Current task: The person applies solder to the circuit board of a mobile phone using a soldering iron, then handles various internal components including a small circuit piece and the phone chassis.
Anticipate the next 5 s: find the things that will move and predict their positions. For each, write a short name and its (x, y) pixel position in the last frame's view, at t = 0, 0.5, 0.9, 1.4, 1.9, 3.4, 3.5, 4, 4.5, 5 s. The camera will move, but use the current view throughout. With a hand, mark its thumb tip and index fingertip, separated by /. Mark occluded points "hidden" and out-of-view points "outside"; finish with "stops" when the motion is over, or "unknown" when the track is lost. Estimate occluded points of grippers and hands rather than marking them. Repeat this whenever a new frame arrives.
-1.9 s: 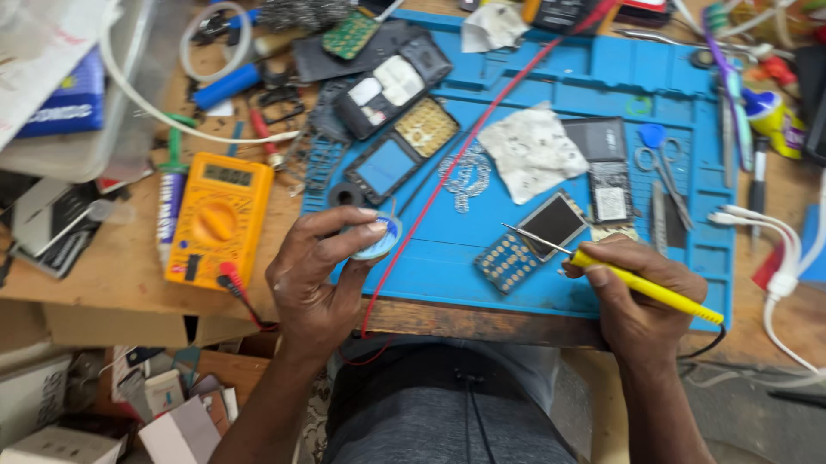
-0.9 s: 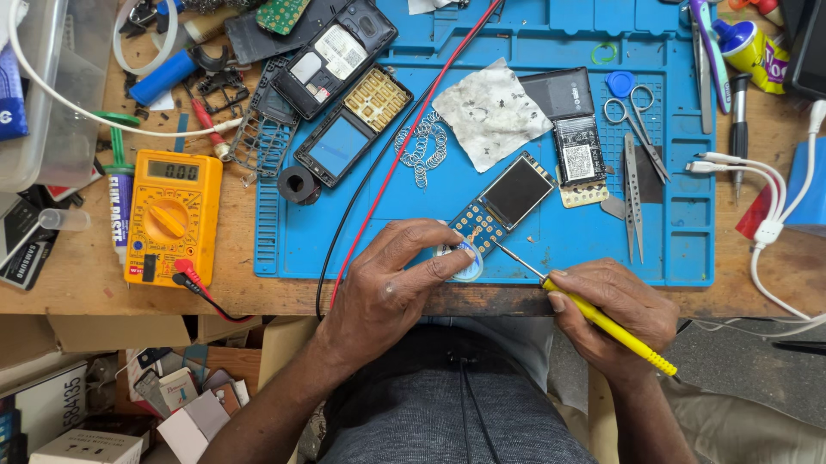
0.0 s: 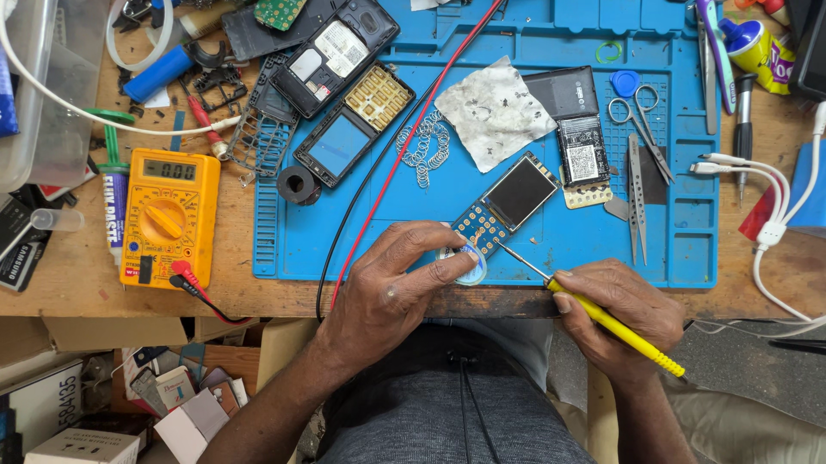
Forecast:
yellow soldering iron: (596, 313) (597, 312) (596, 311) (599, 312) (597, 312) (596, 310) (597, 311) (607, 309) (598, 313) (616, 310)
left hand: (440, 277)/(474, 254) (440, 272)/(474, 254) (437, 273)/(474, 254) (444, 278)/(477, 259) (445, 279)/(478, 257) (449, 278)/(478, 259) (448, 277)/(477, 259) (444, 275)/(479, 258) (447, 281)/(479, 260) (427, 261)/(460, 241)
right hand: (560, 285)/(567, 269) (559, 285)/(567, 269) (559, 285)/(568, 269) (561, 286)/(566, 270) (559, 285)/(566, 271) (559, 285)/(565, 269) (559, 285)/(565, 268) (571, 282)/(576, 269) (560, 286)/(567, 270) (580, 283)/(585, 269)

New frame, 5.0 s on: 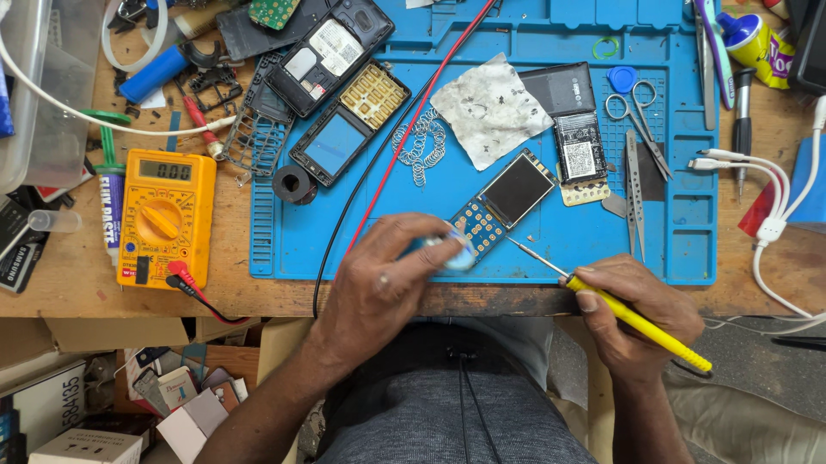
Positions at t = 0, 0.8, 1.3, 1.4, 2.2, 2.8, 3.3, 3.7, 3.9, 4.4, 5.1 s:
yellow soldering iron: (616, 307) (617, 288) (653, 334) (712, 326) (629, 286) (609, 278) (597, 262) (592, 263) (588, 262) (583, 261) (590, 260)
blue and white solder wick spool: (453, 251) hidden hidden hidden (398, 223) stops
blue phone circuit board with screen: (499, 208) (422, 205) (504, 197) (537, 193) (482, 199) stops
left hand: (425, 259)/(458, 239) (407, 252)/(390, 197) unknown
right hand: (579, 281)/(584, 266) (577, 282)/(599, 255) (619, 307)/(623, 284) (665, 301)/(672, 273) (604, 273)/(612, 242) (585, 281)/(585, 236) (556, 250)/(562, 223) (547, 248)/(552, 228) (543, 249)/(546, 228) (540, 249)/(540, 226) (547, 246)/(549, 226)

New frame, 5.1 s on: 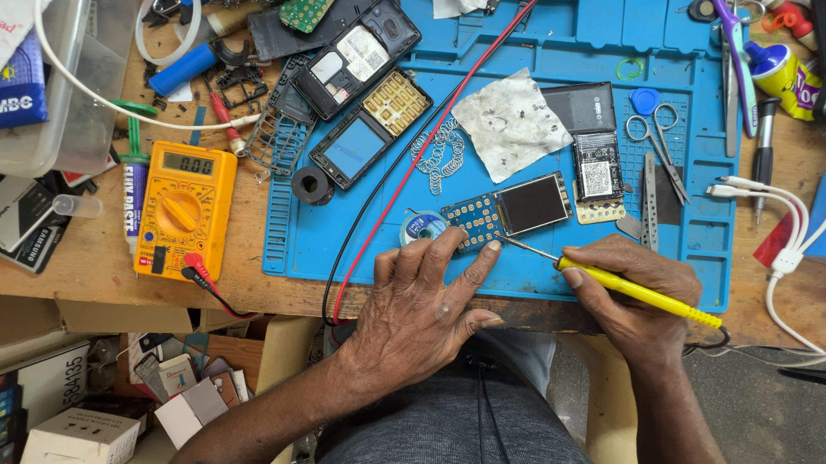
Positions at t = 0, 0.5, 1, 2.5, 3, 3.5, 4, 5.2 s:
yellow soldering iron: (613, 282) (617, 283) (608, 286) (618, 221) stops
right hand: (569, 265)/(572, 245) (571, 266)/(575, 246) (564, 269)/(567, 249) (568, 226)/(564, 219) stops

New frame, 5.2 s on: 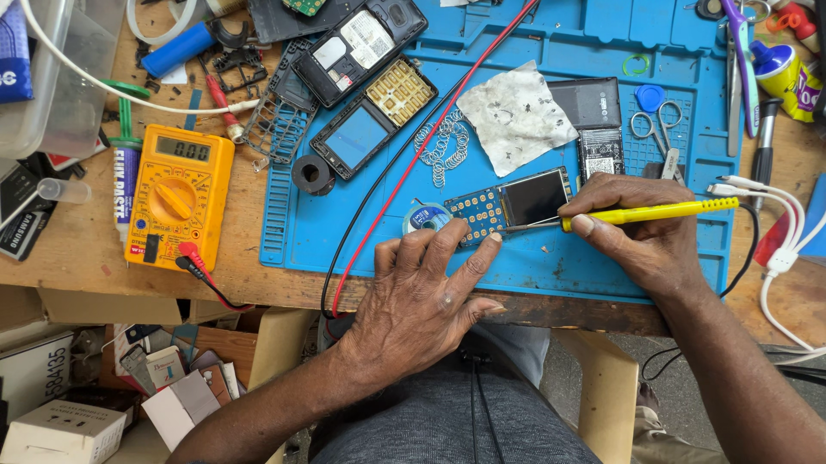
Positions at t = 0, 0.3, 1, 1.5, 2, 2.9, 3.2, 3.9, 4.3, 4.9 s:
yellow soldering iron: (621, 215) (620, 215) (689, 198) (771, 301) (719, 307) (701, 246) (640, 199) (770, 141) (743, 168) (568, 296)
blue phone circuit board with screen: (508, 208) (508, 208) (508, 208) (508, 208) (512, 206) (559, 239) (532, 226) (499, 222) (493, 224) (490, 216)
black phone chassis frame: hidden hidden hidden hidden hidden hidden (542, 225) (649, 197) (609, 178) (609, 178)
left hand: (495, 314)/(493, 243) (495, 314)/(493, 243) (486, 305)/(483, 245) (457, 256)/(462, 196) (477, 261)/(481, 200) (518, 311)/(551, 213) (531, 301)/(533, 182) (457, 197)/(494, 149) (452, 197)/(490, 147) (445, 192)/(485, 144)
right hand: (575, 223)/(570, 212) (575, 222)/(569, 213) (654, 199)/(642, 194) (741, 274)/(744, 248) (679, 270)/(715, 242) (634, 253)/(679, 178) (558, 213)/(609, 117) (721, 144)/(729, 71) (684, 161)/(732, 110) (488, 299)/(572, 250)

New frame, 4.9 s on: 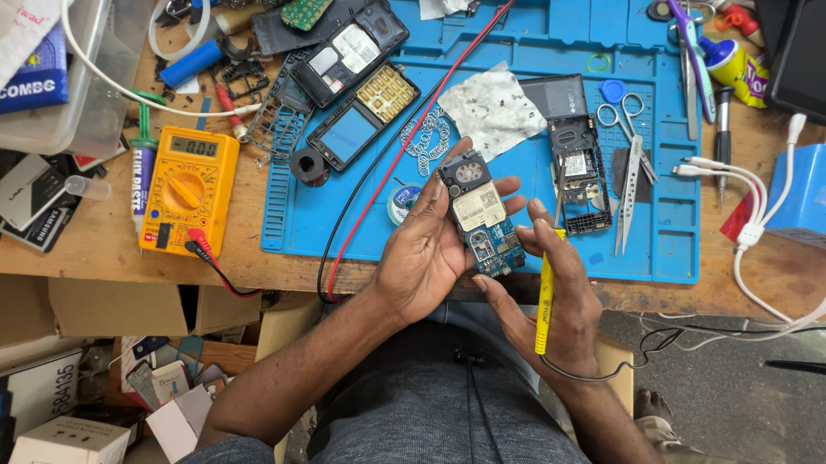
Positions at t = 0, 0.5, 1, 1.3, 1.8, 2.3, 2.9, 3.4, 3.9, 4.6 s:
yellow soldering iron: (549, 268) (594, 260) (628, 265) (624, 249) (610, 264) (535, 249) (560, 246) (542, 245) (553, 244) (536, 211)
blue phone circuit board with screen: (480, 213) (499, 197) (492, 193) stops
small black spool of thin wire: (308, 166) (308, 166) (308, 166) (308, 166) (397, 236) (450, 250) (438, 242) (438, 231) (419, 227) (432, 233)
left hand: (433, 181)/(467, 143) (485, 198)/(498, 123) (431, 184)/(463, 139) (281, 189)/(275, 135) (386, 245)/(389, 200) (443, 253)/(457, 215) (417, 235)/(455, 211) (434, 226)/(453, 203) (428, 228)/(441, 204) (412, 213)/(444, 208)
right hand: (480, 282)/(544, 221) (548, 258)/(594, 208) (580, 254)/(630, 223) (582, 246)/(623, 212) (552, 257)/(610, 209) (476, 269)/(519, 201) (501, 260)/(552, 200) (473, 270)/(530, 198) (475, 264)/(541, 196) (470, 246)/(525, 158)

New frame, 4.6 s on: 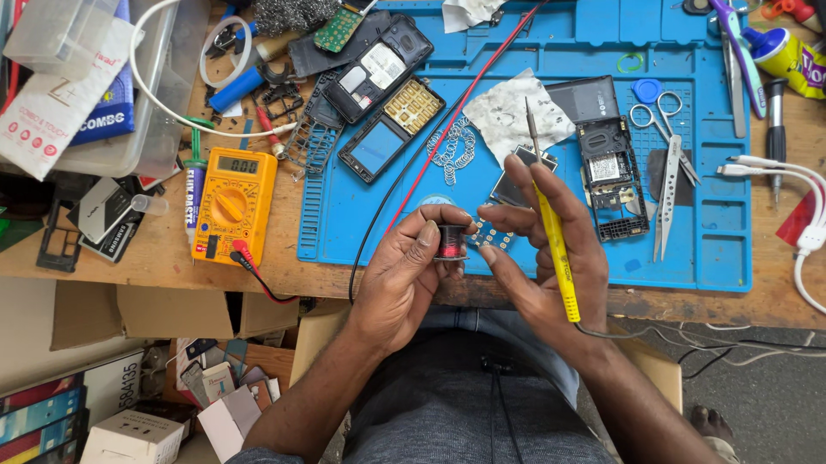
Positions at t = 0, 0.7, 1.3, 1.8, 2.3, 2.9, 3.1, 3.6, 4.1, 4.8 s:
yellow soldering iron: (551, 222) (560, 228) (612, 241) (558, 276) (550, 265) (578, 274) (587, 267) (604, 244) (537, 199) (614, 278)
small black spool of thin wire: (450, 242) (436, 259) (405, 263) (464, 282) (434, 253) (423, 250) (426, 248) (447, 283) hidden hidden
left hand: (428, 225)/(460, 219) (481, 260)/(469, 243) (404, 228)/(405, 249) (500, 277)/(484, 283) (473, 243)/(460, 252) (465, 236)/(453, 243) (471, 237)/(455, 245) (501, 289)/(499, 273) (478, 258)/(469, 252) (482, 254)/(476, 247)
right hand: (486, 255)/(537, 170) (497, 258)/(543, 171) (544, 269)/(593, 186) (494, 307)/(551, 221) (486, 314)/(548, 212) (506, 288)/(572, 235) (511, 287)/(586, 231) (530, 280)/(600, 190) (532, 231)/(498, 169) (590, 264)/(590, 218)

